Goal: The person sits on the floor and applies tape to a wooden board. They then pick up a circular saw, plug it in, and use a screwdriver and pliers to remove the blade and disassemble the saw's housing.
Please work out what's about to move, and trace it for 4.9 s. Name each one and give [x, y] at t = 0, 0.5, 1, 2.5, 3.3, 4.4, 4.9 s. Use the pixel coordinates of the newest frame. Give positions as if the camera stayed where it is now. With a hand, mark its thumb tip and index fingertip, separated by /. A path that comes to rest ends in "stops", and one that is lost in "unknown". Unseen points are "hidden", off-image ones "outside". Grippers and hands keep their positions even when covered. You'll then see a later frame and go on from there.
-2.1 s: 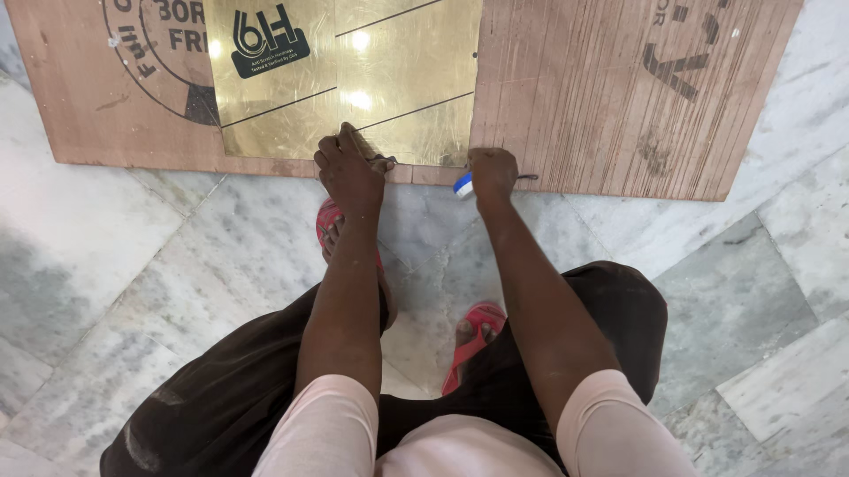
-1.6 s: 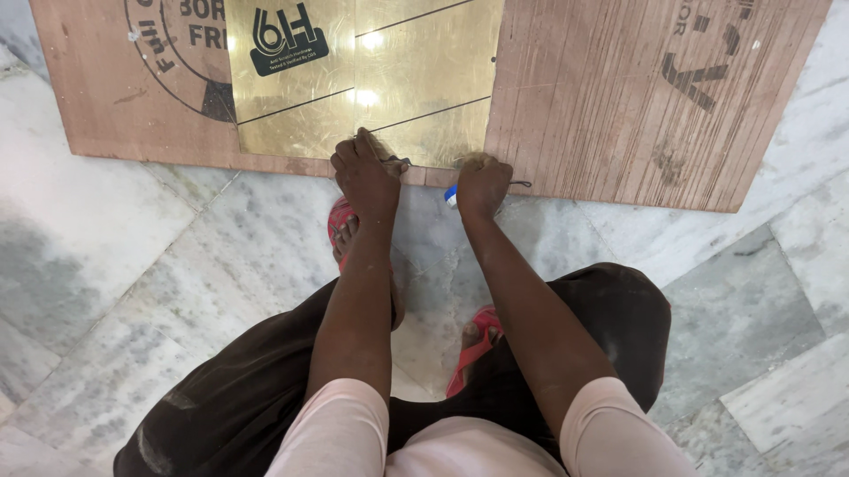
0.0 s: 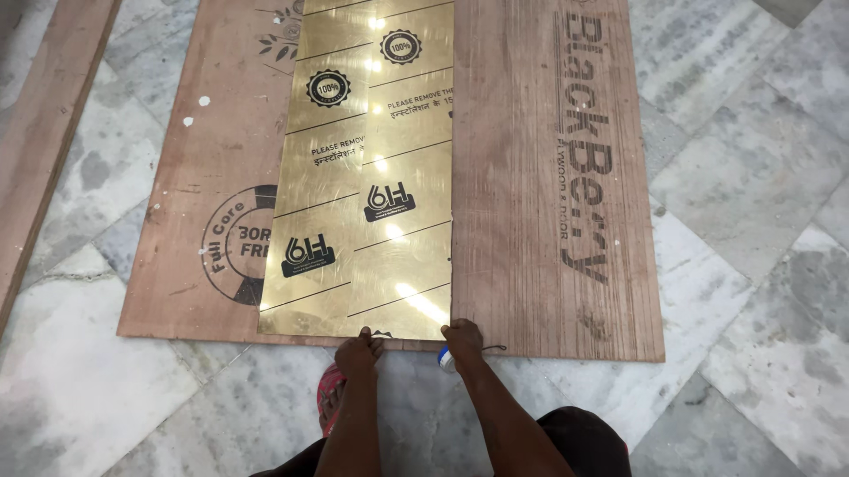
long gold laminate sheet: [367, 170] [368, 225] [363, 259] [389, 172] [406, 181] [400, 258] [401, 263]
blue and white tape measure: [446, 356] [449, 367] [451, 368] [474, 358] [490, 372] stops
left hand: [366, 325]/[370, 333] [373, 341]/[372, 363] [367, 342]/[366, 351] [388, 324]/[386, 332] [409, 341]/[406, 347] [407, 340]/[405, 350] [409, 345]/[409, 356]
right hand: [442, 328]/[449, 326] [441, 341]/[455, 337] [445, 339]/[456, 339] [467, 330]/[471, 334] [482, 344]/[491, 343] stops

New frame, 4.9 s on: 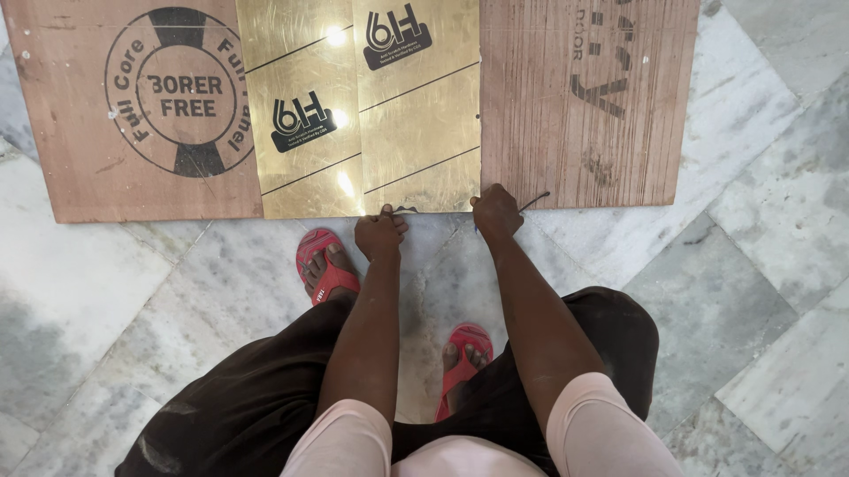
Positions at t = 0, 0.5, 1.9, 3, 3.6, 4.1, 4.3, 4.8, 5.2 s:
left hand: [388, 204]/[389, 216] [389, 203]/[392, 216] [386, 206]/[361, 201] stops

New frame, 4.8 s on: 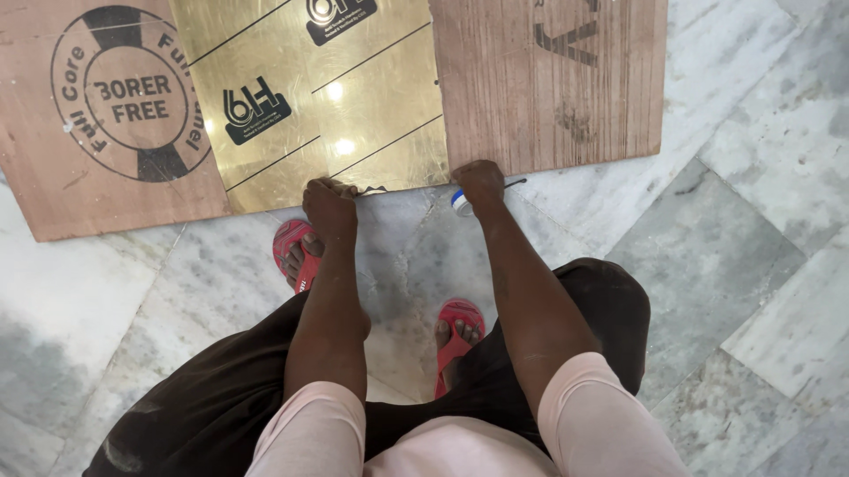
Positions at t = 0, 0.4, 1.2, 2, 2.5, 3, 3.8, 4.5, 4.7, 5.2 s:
blue and white tape measure: [462, 201] [460, 204] [463, 203] [443, 177] [299, 165] [114, 148] [152, 163] [165, 156] stops
left hand: [353, 187]/[330, 186] [353, 188]/[328, 186] [352, 188]/[329, 185] [350, 180]/[328, 176] [300, 146]/[291, 145] [115, 152]/[83, 146] [191, 126]/[162, 113] [303, 165]/[286, 142] [355, 186]/[329, 149] [335, 163]/[321, 144]
right hand: [456, 177]/[456, 174] [456, 181]/[451, 178] [457, 183]/[452, 177] [442, 141]/[440, 154] [335, 163]/[334, 135] [376, 173]/[370, 137] [384, 175]/[369, 133] [379, 167]/[366, 128] [382, 172]/[370, 129] [356, 164]/[337, 123]

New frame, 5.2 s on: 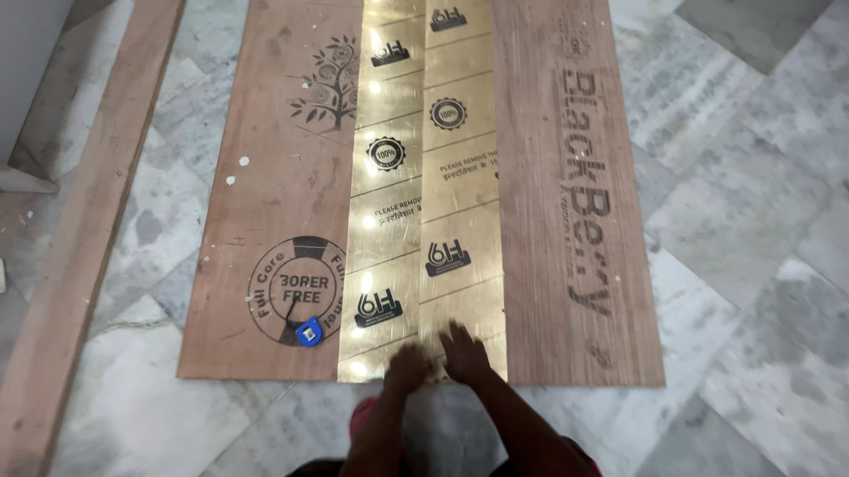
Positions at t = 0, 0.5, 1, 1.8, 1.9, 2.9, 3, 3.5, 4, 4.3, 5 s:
left hand: [438, 358]/[427, 342] [263, 384]/[340, 380] outside/[27, 476] outside outside outside outside outside outside outside outside
right hand: [449, 361]/[441, 330] [141, 471]/[204, 253] outside/[549, 474] [201, 169]/[256, 191] [230, 70]/[276, 97] outside outside outside outside outside outside

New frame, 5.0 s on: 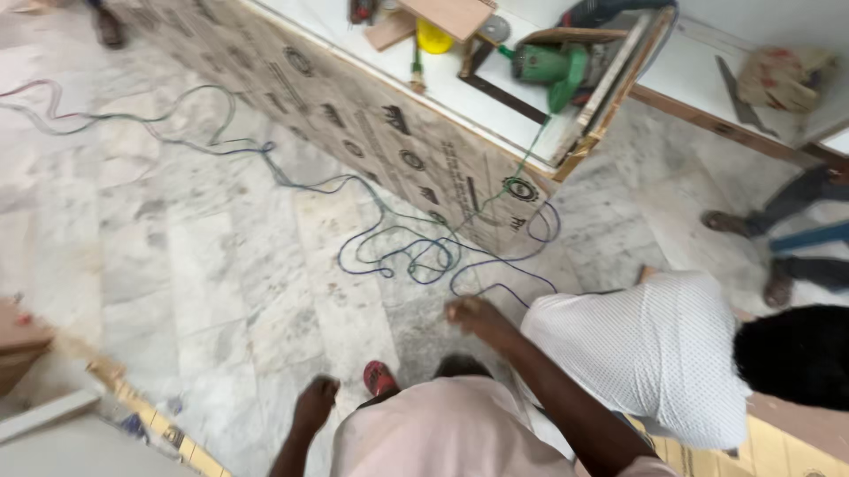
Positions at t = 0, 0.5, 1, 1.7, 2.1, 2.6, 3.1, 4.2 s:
green circular saw with white base plate: [557, 66] [552, 23] [554, 18] [528, 35] [515, 47] [502, 21] [476, 48] outside
left hand: [341, 380]/[335, 386] [406, 224]/[404, 228] [416, 210]/[410, 216] [388, 198]/[386, 203] [361, 196]/[363, 198] [434, 178]/[433, 159] [395, 257]/[398, 258] [375, 416]/[376, 433]
right hand: [450, 314]/[446, 311] [556, 81]/[591, 61] [558, 65]/[564, 66] [544, 79]/[551, 81] [529, 100]/[530, 107] [513, 114]/[514, 114] [525, 185]/[528, 183] outside

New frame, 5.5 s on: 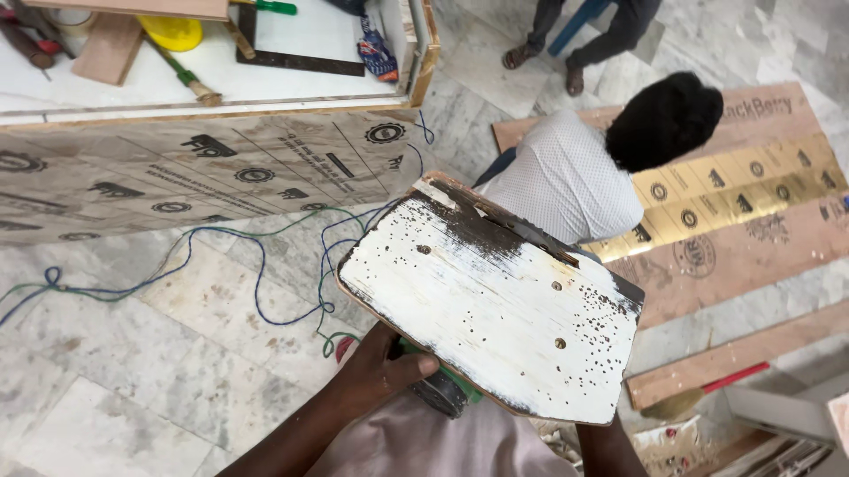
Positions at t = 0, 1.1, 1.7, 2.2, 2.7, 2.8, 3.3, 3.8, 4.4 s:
green circular saw with white base plate: [491, 307] [466, 296] [384, 289] [343, 246] [330, 172] [317, 162] [155, 117] outside outside
left hand: [429, 363]/[434, 320] [416, 344]/[415, 310] [313, 334]/[330, 314] [265, 289]/[288, 279] [229, 205]/[255, 212] [210, 200]/[225, 208] outside/[39, 126] outside outside
right hand: [557, 334]/[548, 312] [536, 296]/[513, 292] [447, 262]/[425, 253] [405, 212]/[391, 207] [388, 187]/[378, 184] [376, 194]/[370, 187] [211, 177]/[202, 150] [5, 162]/outside outside

